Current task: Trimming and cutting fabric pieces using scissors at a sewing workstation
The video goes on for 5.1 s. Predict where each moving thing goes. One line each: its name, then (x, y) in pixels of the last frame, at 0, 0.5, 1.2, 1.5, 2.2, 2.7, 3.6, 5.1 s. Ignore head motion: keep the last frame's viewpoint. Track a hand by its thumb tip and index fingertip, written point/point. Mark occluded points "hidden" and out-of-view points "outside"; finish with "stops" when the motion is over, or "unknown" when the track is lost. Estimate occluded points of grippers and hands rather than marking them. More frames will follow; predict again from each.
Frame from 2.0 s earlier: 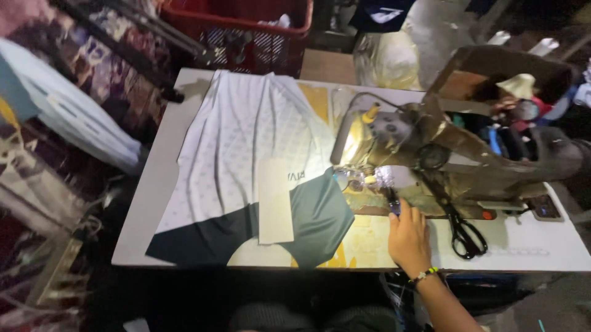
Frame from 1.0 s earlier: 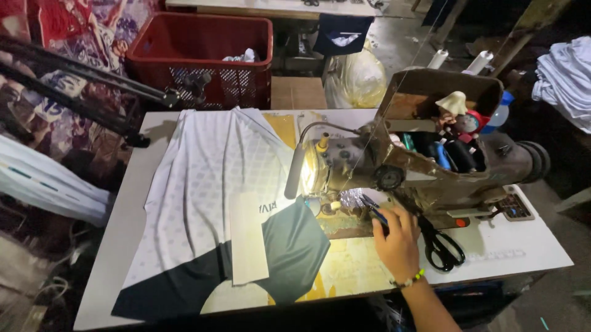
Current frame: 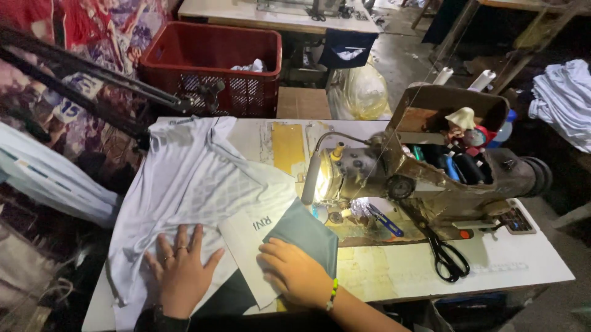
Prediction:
large black scissors: (440, 245) (440, 245) (440, 245) (440, 245) (440, 245) (440, 245) (440, 245) (429, 232)
white paper pattern piece: (251, 256) (254, 257) (255, 255) (257, 256) (257, 255) (252, 257) (253, 254) (242, 241)
left hand: (222, 251)/(200, 225) (269, 275)/(266, 252) (272, 279)/(260, 271) (273, 279)/(256, 269) (270, 279)/(257, 268) (255, 283)/(247, 267) (255, 271)/(235, 260) (248, 267)/(248, 236)
right hand: (264, 275)/(259, 256) (272, 264)/(267, 259) (273, 268)/(272, 259) (267, 277)/(272, 259) (266, 279)/(271, 259) (264, 275)/(268, 256) (259, 285)/(255, 246) (427, 249)/(434, 240)

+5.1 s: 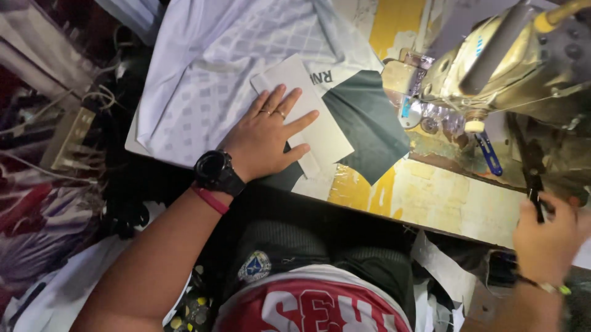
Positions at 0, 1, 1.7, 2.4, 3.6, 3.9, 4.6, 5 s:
large black scissors: (534, 184) (449, 270) (361, 232) (363, 231) (358, 229) (356, 227) (359, 235) (356, 230)
white and dark green jersey fabric: (268, 69) (259, 81) (250, 98) (246, 108) (246, 106) (245, 102) (246, 112) (244, 113)
white paper pattern piece: (302, 114) (301, 115) (296, 114) (294, 115) (294, 112) (293, 113) (294, 123) (292, 123)
left hand: (307, 147)/(317, 111) (311, 145)/(313, 113) (311, 144)/(315, 110) (309, 143)/(313, 110) (294, 137)/(313, 108) (293, 136)/(313, 108) (292, 151)/(303, 125) (290, 150)/(301, 124)
right hand: (519, 202)/(535, 196) (451, 315)/(458, 316) (363, 271)/(370, 273) (364, 270)/(381, 271) (355, 261)/(363, 268) (363, 264)/(370, 265) (364, 270)/(379, 276) (360, 265)/(375, 271)

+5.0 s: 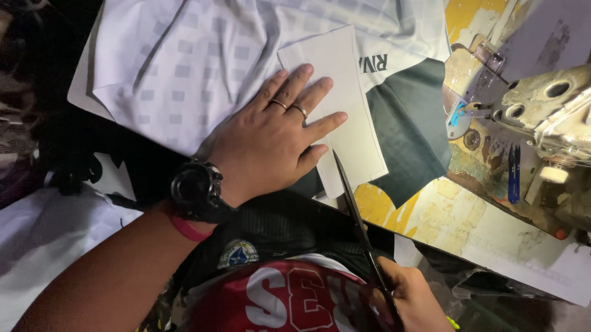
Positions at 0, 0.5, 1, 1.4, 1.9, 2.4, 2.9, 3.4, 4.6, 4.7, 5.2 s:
white and dark green jersey fabric: (268, 78) (270, 80) (270, 78) (276, 88) (274, 89) (277, 89) (281, 87) (280, 87) (276, 92) stops
white paper pattern piece: (333, 111) (336, 110) (336, 110) (336, 124) stops
left hand: (323, 147)/(345, 114) (327, 146)/(337, 95) (327, 146)/(337, 96) (312, 108)/(319, 107) (306, 107)/(322, 99) (308, 122)/(348, 99) (332, 100)/(353, 69) (308, 106)/(335, 106) (312, 128)/(339, 116) stops
right hand: (367, 283)/(381, 291) (371, 286)/(380, 284) (367, 280)/(381, 281) (361, 287)/(372, 291) (354, 280)/(374, 290) (359, 285)/(368, 289) (360, 284)/(366, 289) (357, 280)/(357, 286) (358, 275)/(372, 287) (352, 276)/(368, 287) (365, 284)/(367, 282)

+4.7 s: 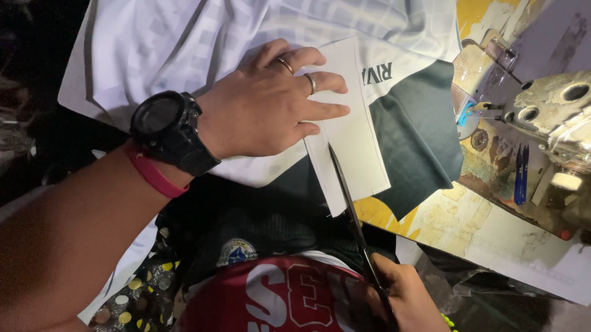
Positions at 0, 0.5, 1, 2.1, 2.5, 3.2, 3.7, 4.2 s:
large black scissors: (360, 236) (360, 233) (360, 230) (355, 225) (354, 223) (352, 232) stops
white paper pattern piece: (340, 126) (339, 127) (339, 128) (337, 127) (337, 126) (336, 136) stops
left hand: (314, 129)/(342, 115) (315, 130)/(341, 116) (316, 131)/(342, 116) (319, 131)/(342, 114) (317, 132)/(342, 115) (319, 132)/(321, 112) (302, 111)/(337, 102) (308, 128)/(346, 106)
right hand: (353, 279)/(369, 290) (367, 286)/(368, 284) (356, 275)/(366, 281) (345, 270)/(361, 276) (350, 271)/(363, 274) (359, 284)/(371, 286) stops

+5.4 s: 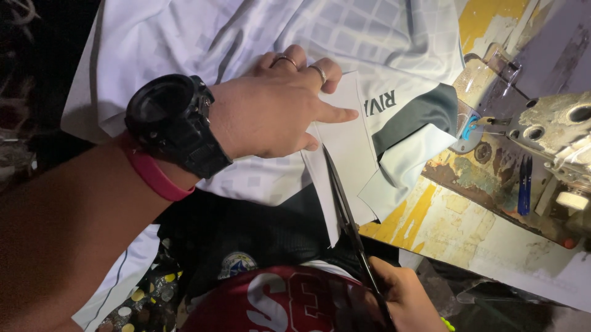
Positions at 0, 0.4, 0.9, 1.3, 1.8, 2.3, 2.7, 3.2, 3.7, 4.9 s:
large black scissors: (356, 238) (354, 235) (355, 234) (354, 232) (353, 230) (354, 229) (354, 228) (352, 231) (353, 231) (350, 223)
left hand: (314, 144)/(351, 121) (315, 143)/(352, 120) (315, 143)/(352, 121) (314, 143)/(352, 122) (315, 145)/(353, 122) (316, 143)/(353, 121) (314, 144)/(353, 121) (313, 155)/(352, 114) (304, 145)/(337, 110) (305, 145)/(337, 110)
right hand: (353, 284)/(369, 292) (352, 281)/(367, 289) (361, 283)/(370, 285) (357, 280)/(369, 285) (356, 278)/(370, 283) (351, 274)/(372, 283) (355, 275)/(371, 281) (360, 282)/(375, 284) (359, 281)/(376, 284) (350, 272)/(359, 277)

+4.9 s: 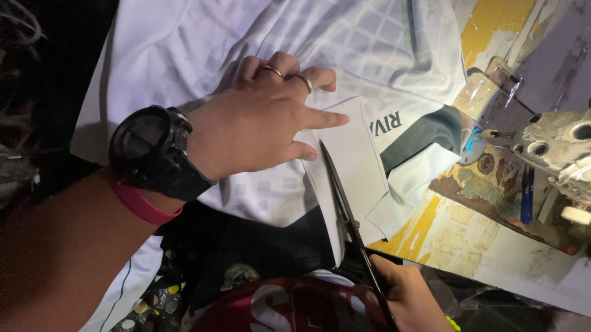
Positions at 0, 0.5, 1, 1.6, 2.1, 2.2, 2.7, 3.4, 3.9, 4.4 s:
large black scissors: (356, 236) (355, 237) (352, 237) (350, 237) (351, 237) (351, 236) (351, 247) stops
white and dark green jersey fabric: (284, 123) (284, 124) (285, 123) (284, 122) (284, 120) (285, 119) (290, 121) (294, 120) stops
left hand: (311, 162)/(343, 128) (311, 163)/(342, 128) (312, 162)/(342, 128) (312, 161)/(343, 127) (313, 160)/(344, 126) (312, 161)/(343, 126) (312, 159)/(349, 139) (309, 162)/(350, 139) (310, 161)/(351, 138) (316, 161)/(353, 135)
right hand: (356, 286)/(366, 292) (353, 286)/(368, 291) (346, 285)/(361, 293) (347, 285)/(364, 296) (344, 283)/(358, 296) (347, 281)/(362, 295) (347, 305)/(362, 318) (341, 291)/(369, 305) (342, 288)/(374, 301) (349, 299)/(374, 309)

